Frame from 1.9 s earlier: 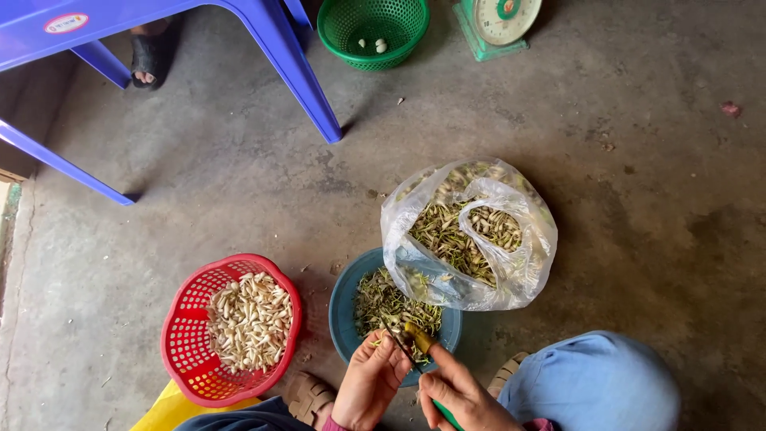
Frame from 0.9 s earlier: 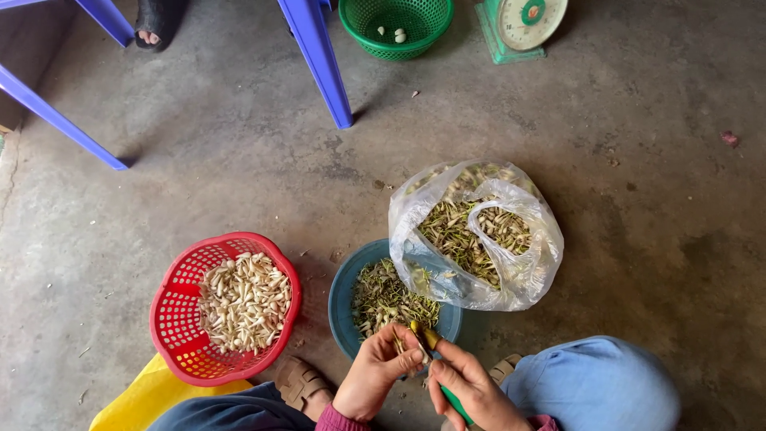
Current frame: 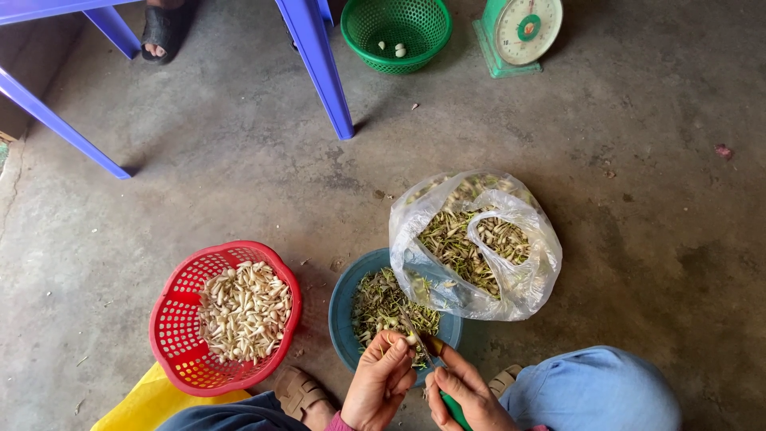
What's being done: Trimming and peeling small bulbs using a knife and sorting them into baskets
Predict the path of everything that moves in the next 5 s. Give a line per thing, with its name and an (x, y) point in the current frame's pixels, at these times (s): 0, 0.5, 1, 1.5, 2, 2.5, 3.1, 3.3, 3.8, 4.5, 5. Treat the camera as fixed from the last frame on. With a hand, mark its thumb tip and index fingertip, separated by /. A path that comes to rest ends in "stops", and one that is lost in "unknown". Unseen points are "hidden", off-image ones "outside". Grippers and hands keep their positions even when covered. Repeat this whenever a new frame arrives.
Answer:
green-handled knife: (433, 369) (440, 371) (430, 375) (442, 368) (424, 375) (433, 372) (400, 400) (415, 379) (421, 382) (424, 373) (435, 370)
small white bulb with stem: (410, 341) (415, 345) (413, 343) (406, 337) (390, 360) hidden hidden hidden hidden hidden hidden
small white bulb with stem: hidden hidden hidden hidden hidden hidden (376, 357) (381, 363) (391, 343) (399, 336) (405, 339)
left hand: (399, 344)/(403, 343) (404, 346)/(408, 347) (400, 341)/(408, 342) (387, 333)/(398, 337) (402, 359)/(401, 354) (282, 350)/(246, 311) (352, 320)/(368, 301) (354, 322)/(381, 303) (375, 330)/(388, 311) (395, 348)/(400, 336) (396, 348)/(396, 337)
right hand: (438, 372)/(415, 340) (439, 362)/(421, 332) (430, 377)/(424, 329) (442, 359)/(427, 328) (422, 375)/(410, 342) (432, 368)/(421, 336) (409, 412)/(398, 370) (415, 382)/(395, 356) (421, 383)/(402, 368) (426, 374)/(409, 343) (436, 364)/(416, 337)

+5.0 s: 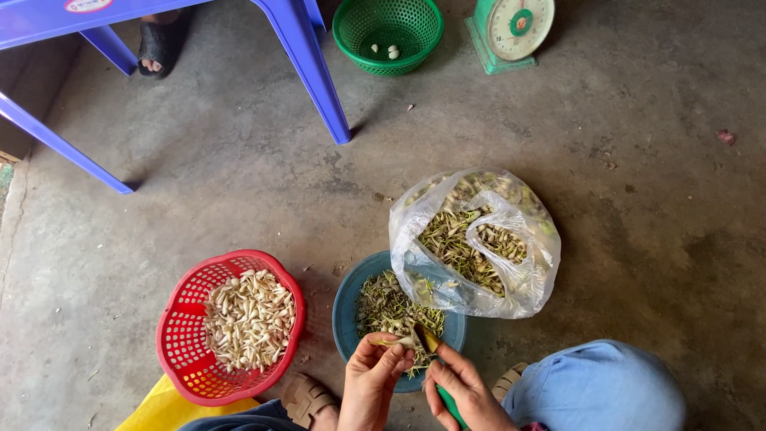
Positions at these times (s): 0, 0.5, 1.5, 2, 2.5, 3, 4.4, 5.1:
left hand: (396, 350)/(395, 339) (402, 353)/(398, 342) (412, 363)/(406, 347) (403, 356)/(401, 344) (399, 354)/(399, 345) stops
right hand: (435, 365)/(414, 339) (432, 369)/(412, 338) (435, 367)/(418, 335) (432, 375)/(423, 325) (426, 379)/(414, 342) stops

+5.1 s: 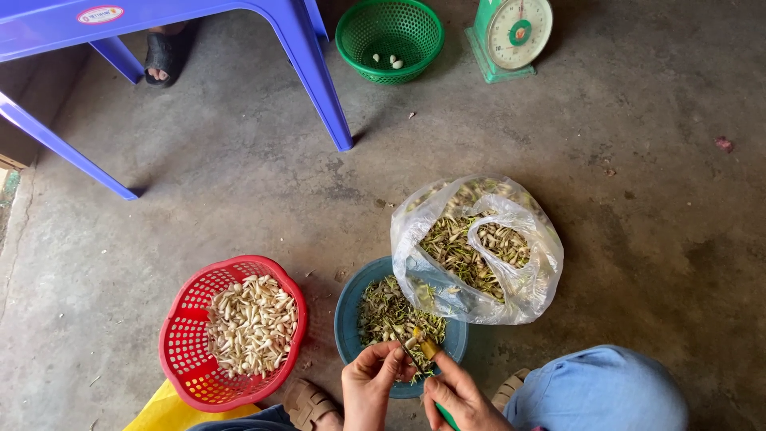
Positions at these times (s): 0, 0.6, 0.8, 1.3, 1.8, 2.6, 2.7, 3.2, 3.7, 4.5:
green-handled knife: (429, 383) (435, 379) (428, 380) (436, 373) (424, 381) (431, 379) (432, 379) (434, 374) (432, 379) (444, 368)
right hand: (428, 382)/(418, 345) (439, 373)/(419, 346) (429, 380)/(416, 344) (442, 372)/(418, 353) (425, 386)/(412, 347) (429, 379)/(412, 347) (431, 378)/(412, 350) (437, 368)/(418, 340) (433, 381)/(413, 347) (443, 361)/(425, 334)

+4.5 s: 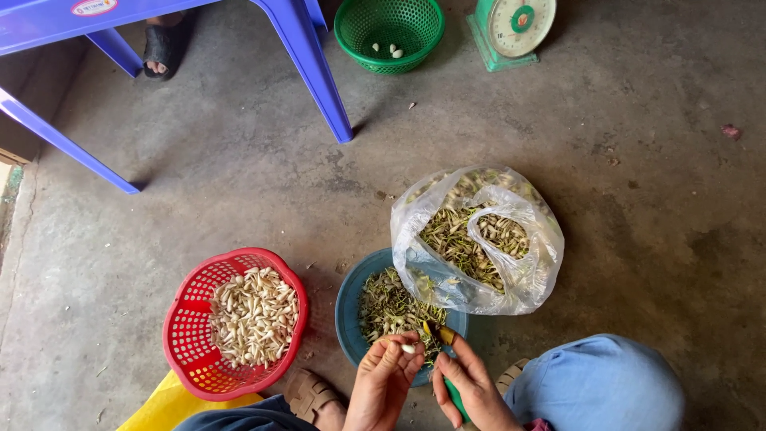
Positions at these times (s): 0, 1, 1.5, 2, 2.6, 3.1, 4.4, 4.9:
green-handled knife: (444, 363) (433, 372) (420, 389) (490, 392) (476, 391) (440, 407) (448, 419) (454, 396)
left hand: (392, 345)/(404, 342) (406, 355)/(407, 351) (392, 367)/(398, 361) (328, 326)/(329, 317) (380, 323)/(381, 320) (425, 396)/(422, 375) (417, 400)/(419, 402) (419, 388)/(426, 375)
right hand: (443, 356)/(425, 329) (434, 371)/(420, 345) (419, 399)/(412, 364) (493, 393)/(464, 363) (479, 395)/(462, 365) (441, 419)/(427, 376) (448, 430)/(432, 391) (453, 408)/(439, 367)

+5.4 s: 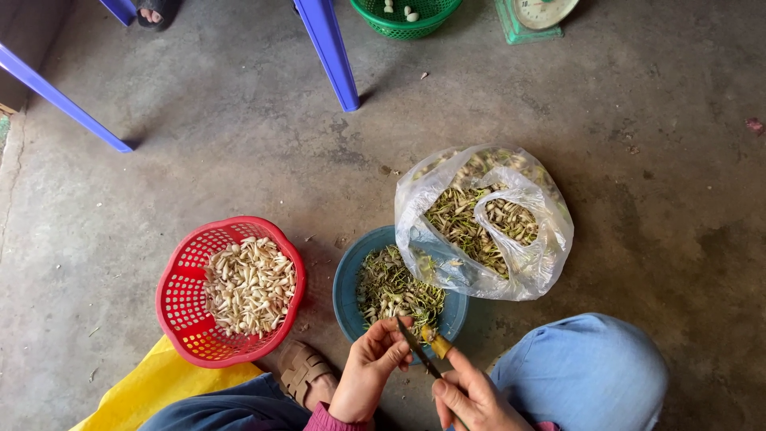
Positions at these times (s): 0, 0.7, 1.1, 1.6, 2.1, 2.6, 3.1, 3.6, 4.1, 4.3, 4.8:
green-handled knife: (437, 376) (438, 385) (444, 365) (441, 375) (445, 363) (454, 365) (455, 356) (447, 370) (442, 372) stops
small white bulb with stem: (405, 341) (410, 359) (415, 352) (409, 338) hidden hidden hidden hidden hidden hidden hidden
small white bulb with stem: hidden hidden hidden hidden hidden hidden (384, 296) (417, 338) stops
left hand: (406, 345)/(411, 322) (411, 361)/(405, 356) (415, 363)/(415, 329) (411, 349)/(403, 338) (415, 367)/(419, 360) (283, 295)/(282, 286) (385, 294)/(384, 292) (413, 347)/(407, 337) (416, 350)/(406, 344) (418, 354)/(408, 346) (409, 344)/(414, 332)
right hand: (437, 389)/(430, 343) (433, 396)/(422, 355) (442, 372)/(434, 336) (440, 376)/(422, 342) (443, 365)/(435, 334) (454, 364)/(444, 326) (456, 359)/(442, 324) (448, 368)/(425, 338) (443, 374)/(425, 338) (444, 370)/(428, 335) (440, 375)/(429, 333)

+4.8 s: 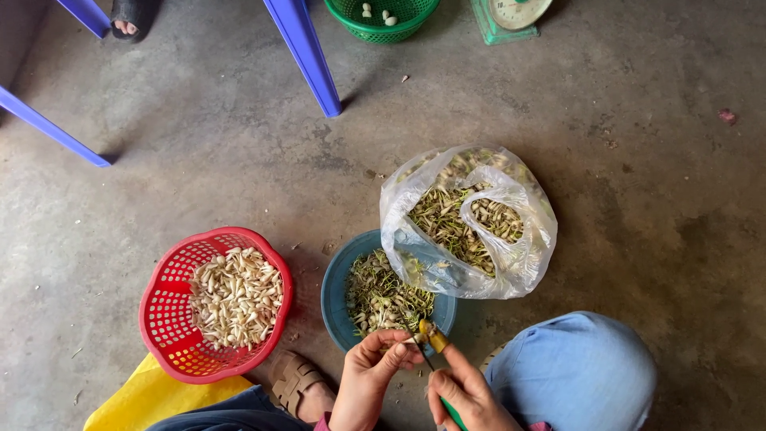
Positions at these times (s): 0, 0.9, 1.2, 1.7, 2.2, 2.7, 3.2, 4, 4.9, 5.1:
green-handled knife: (434, 376) (430, 377) (437, 371) (439, 365) (447, 362) (435, 373) (433, 379) (455, 362) (438, 372) (428, 379)
small white bulb with stem: hidden hidden hidden hidden hidden (413, 328) (402, 348) hidden hidden hidden
small white bulb with stem: hidden hidden hidden hidden hidden hidden hidden hidden (394, 321) (399, 344)
left hand: (402, 350)/(407, 338) (402, 346)/(398, 325) (403, 343)/(405, 332) (362, 351)/(366, 345) (364, 313)/(363, 311) (412, 338)/(411, 316) (408, 355)/(400, 342) (344, 301)/(356, 289) (389, 327)/(396, 321) (395, 352)/(394, 349)
right hand: (434, 380)/(422, 338) (432, 383)/(419, 349) (438, 376)/(425, 341) (438, 369)/(428, 337) (447, 365)/(435, 332) (435, 380)/(428, 340) (428, 386)/(418, 353) (454, 361)/(437, 343) (437, 370)/(423, 329) (427, 377)/(407, 342)

